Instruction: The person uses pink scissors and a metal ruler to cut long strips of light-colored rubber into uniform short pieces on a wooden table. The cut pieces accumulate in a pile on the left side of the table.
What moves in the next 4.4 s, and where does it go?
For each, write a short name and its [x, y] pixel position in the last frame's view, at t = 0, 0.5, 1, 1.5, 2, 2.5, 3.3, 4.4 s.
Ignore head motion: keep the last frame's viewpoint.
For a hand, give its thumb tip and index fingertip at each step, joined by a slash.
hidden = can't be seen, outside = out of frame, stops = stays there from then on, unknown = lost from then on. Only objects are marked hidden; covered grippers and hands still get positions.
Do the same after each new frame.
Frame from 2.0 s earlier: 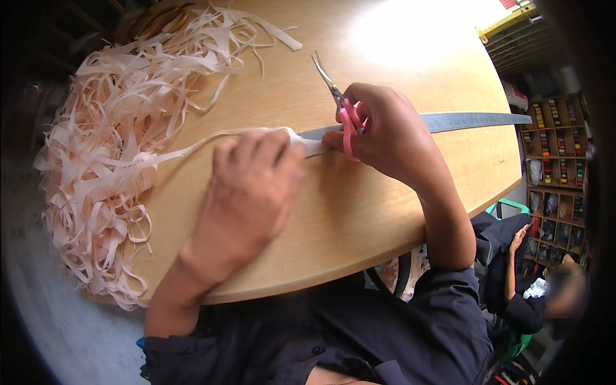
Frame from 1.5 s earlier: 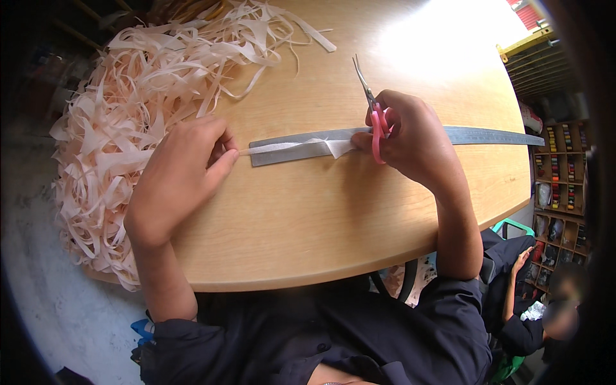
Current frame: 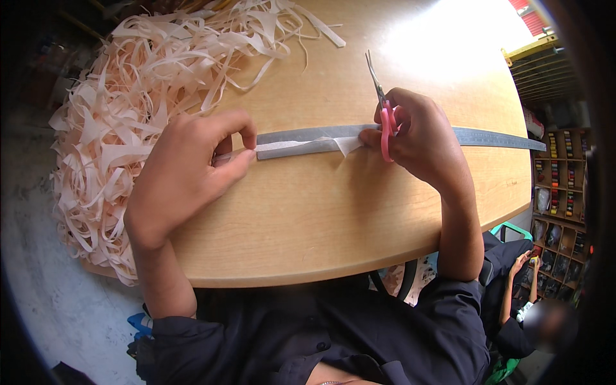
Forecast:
pink-handled scissors: [384, 104] [383, 104] [383, 104] [334, 185] [339, 181] [341, 179] [334, 145] [506, 247]
long pale rubber strip: [274, 146] [272, 147] [273, 146] [287, 117] [300, 116] [300, 121] [240, 103] [291, 106]
short pale rubber piece: hidden hidden hidden hidden hidden hidden [304, 145] [512, 225]
left hand: [246, 154]/[241, 147] [245, 152]/[239, 147] [247, 150]/[242, 146] [271, 129]/[267, 120] [283, 131]/[282, 118] [276, 133]/[283, 110] [247, 106]/[250, 91] [282, 123]/[280, 115]
right hand: [363, 134]/[386, 125] [362, 134]/[386, 124] [361, 131]/[388, 122] [315, 225]/[336, 226] [321, 214]/[331, 229] [320, 227]/[348, 223] [318, 168]/[345, 154] [511, 234]/[505, 227]

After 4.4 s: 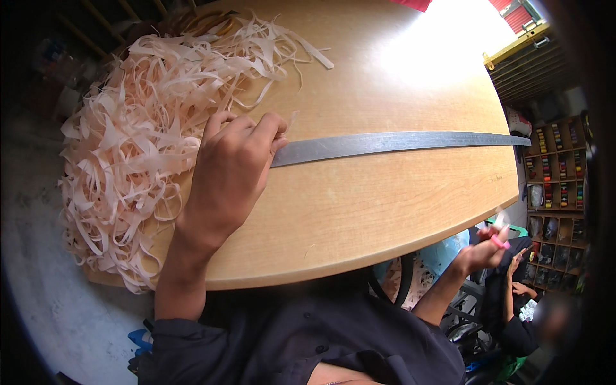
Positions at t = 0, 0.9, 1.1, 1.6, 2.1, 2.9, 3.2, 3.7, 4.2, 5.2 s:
pink-handled scissors: [498, 241] [433, 282] [471, 267] [406, 115] [373, 112] [361, 123] [381, 101] [373, 114] [369, 119] [368, 127]
long pale rubber strip: [289, 123] [197, 164] [199, 168] [274, 162] [275, 147] [209, 173] [226, 178] [235, 178] [244, 176] [268, 160]
left hand: [282, 138]/[280, 131] [284, 140]/[281, 144] [288, 145]/[287, 155] [298, 153]/[295, 165] [262, 148]/[257, 150] [296, 179]/[309, 153] [315, 192]/[325, 159] [321, 204]/[337, 161] [326, 202]/[342, 159] [245, 168]/[247, 158]
right hand: [501, 228]/[495, 222] [434, 274]/[433, 282] [474, 255]/[472, 260] [366, 138]/[379, 127] [338, 141]/[357, 131] [335, 150]/[351, 141] [347, 126]/[366, 119] [360, 137]/[374, 126] [365, 133]/[373, 131] [358, 147]/[373, 136]

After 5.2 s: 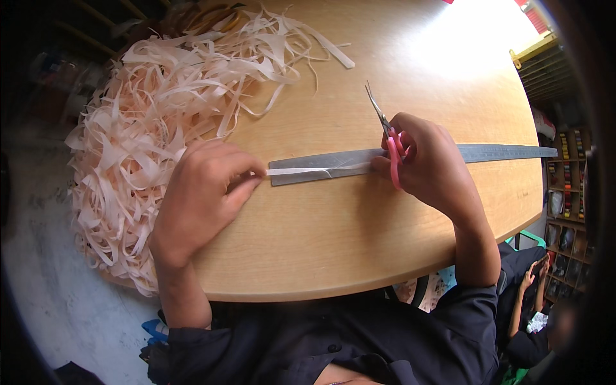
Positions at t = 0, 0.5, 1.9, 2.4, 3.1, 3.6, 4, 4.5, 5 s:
pink-handled scissors: [391, 135] [391, 134] [337, 218] [337, 220] [348, 188] [343, 163] [395, 138] [493, 272] hidden
long pale rubber strip: [279, 171] [280, 167] [310, 166] [308, 164] [271, 182] [269, 143] [290, 149] [273, 152] [278, 161]
short pale rubber piece: hidden hidden hidden hidden [337, 135] [336, 156] [410, 156] [481, 262] hidden
left hand: [254, 180]/[256, 169] [262, 178]/[258, 174] [284, 169]/[285, 166] [284, 169]/[289, 164] [277, 167]/[282, 159] [259, 143]/[262, 134] [281, 156]/[286, 145] [253, 166]/[254, 143] [257, 166]/[252, 160]
right hand: [379, 157]/[396, 145] [386, 151]/[393, 147] [313, 250]/[342, 258] [308, 254]/[339, 260] [316, 224]/[332, 224] [348, 170]/[345, 159] [390, 132]/[388, 131] [493, 261]/[488, 261] [428, 298]/[427, 304]

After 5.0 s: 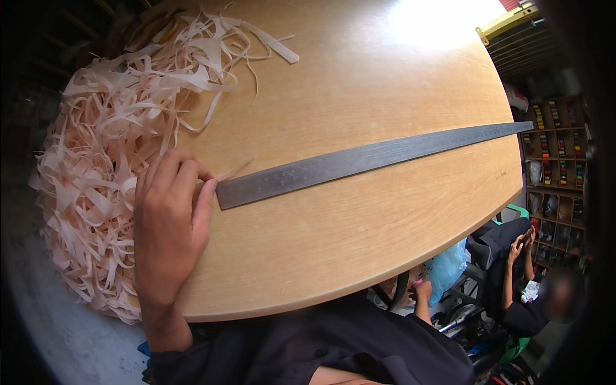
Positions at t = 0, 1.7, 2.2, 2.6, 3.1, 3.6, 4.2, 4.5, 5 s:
pink-handled scissors: hidden [395, 100] [358, 127] [350, 139] [355, 133] [358, 135] stops
long pale rubber strip: [227, 174] [260, 191] [280, 186] [261, 189] [255, 193] [242, 198] [238, 193] stops
left hand: [206, 183]/[200, 178] [303, 236]/[315, 184] [301, 232]/[316, 180] [299, 229]/[313, 180] [225, 210]/[224, 199] [215, 210]/[210, 199] [205, 204]/[200, 198] [210, 206]/[208, 199] [210, 206]/[211, 196]
right hand: [415, 281]/[414, 287] [358, 107]/[371, 109] [336, 150]/[351, 144] [329, 162]/[348, 148] [334, 160]/[351, 150] stops

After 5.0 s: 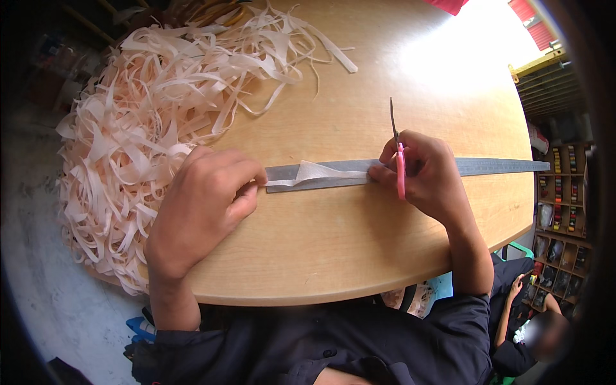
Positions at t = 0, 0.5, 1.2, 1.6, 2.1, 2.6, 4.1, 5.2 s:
left hand: [251, 189]/[255, 179] [258, 193]/[252, 187] [253, 187]/[249, 181] [246, 180]/[237, 174] [245, 183]/[253, 171] [255, 174]/[261, 173] [248, 188]/[254, 174] [249, 188]/[242, 181]

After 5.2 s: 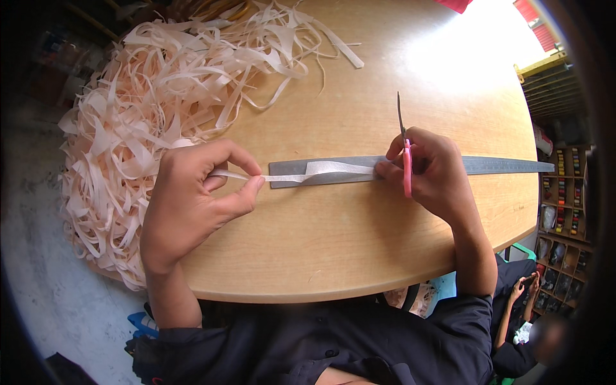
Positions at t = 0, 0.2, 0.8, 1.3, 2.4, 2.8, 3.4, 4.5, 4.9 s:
pink-handled scissors: [406, 143] [406, 144] [405, 143] [405, 143] [356, 225] [353, 223] [352, 220] [540, 170] [483, 286]
long pale rubber strip: [283, 178] [283, 181] [283, 176] [284, 176] [320, 160] [331, 169] [318, 178] [314, 160] [310, 161]
short pale rubber piece: hidden hidden hidden hidden hidden hidden [361, 156] [524, 164] [493, 267]
left hand: [252, 183]/[246, 176] [254, 188]/[247, 178] [257, 184]/[254, 177] [261, 180]/[256, 174] [303, 170]/[298, 158] [312, 181]/[311, 163] [306, 182]/[309, 168] [304, 177]/[323, 143] [300, 178]/[304, 157]
right hand: [380, 166]/[394, 161] [379, 166]/[394, 160] [379, 165]/[393, 160] [380, 165]/[394, 161] [343, 264]/[352, 254] [331, 256]/[340, 262] [328, 258]/[347, 262] [527, 150]/[527, 136] [485, 274]/[480, 272]

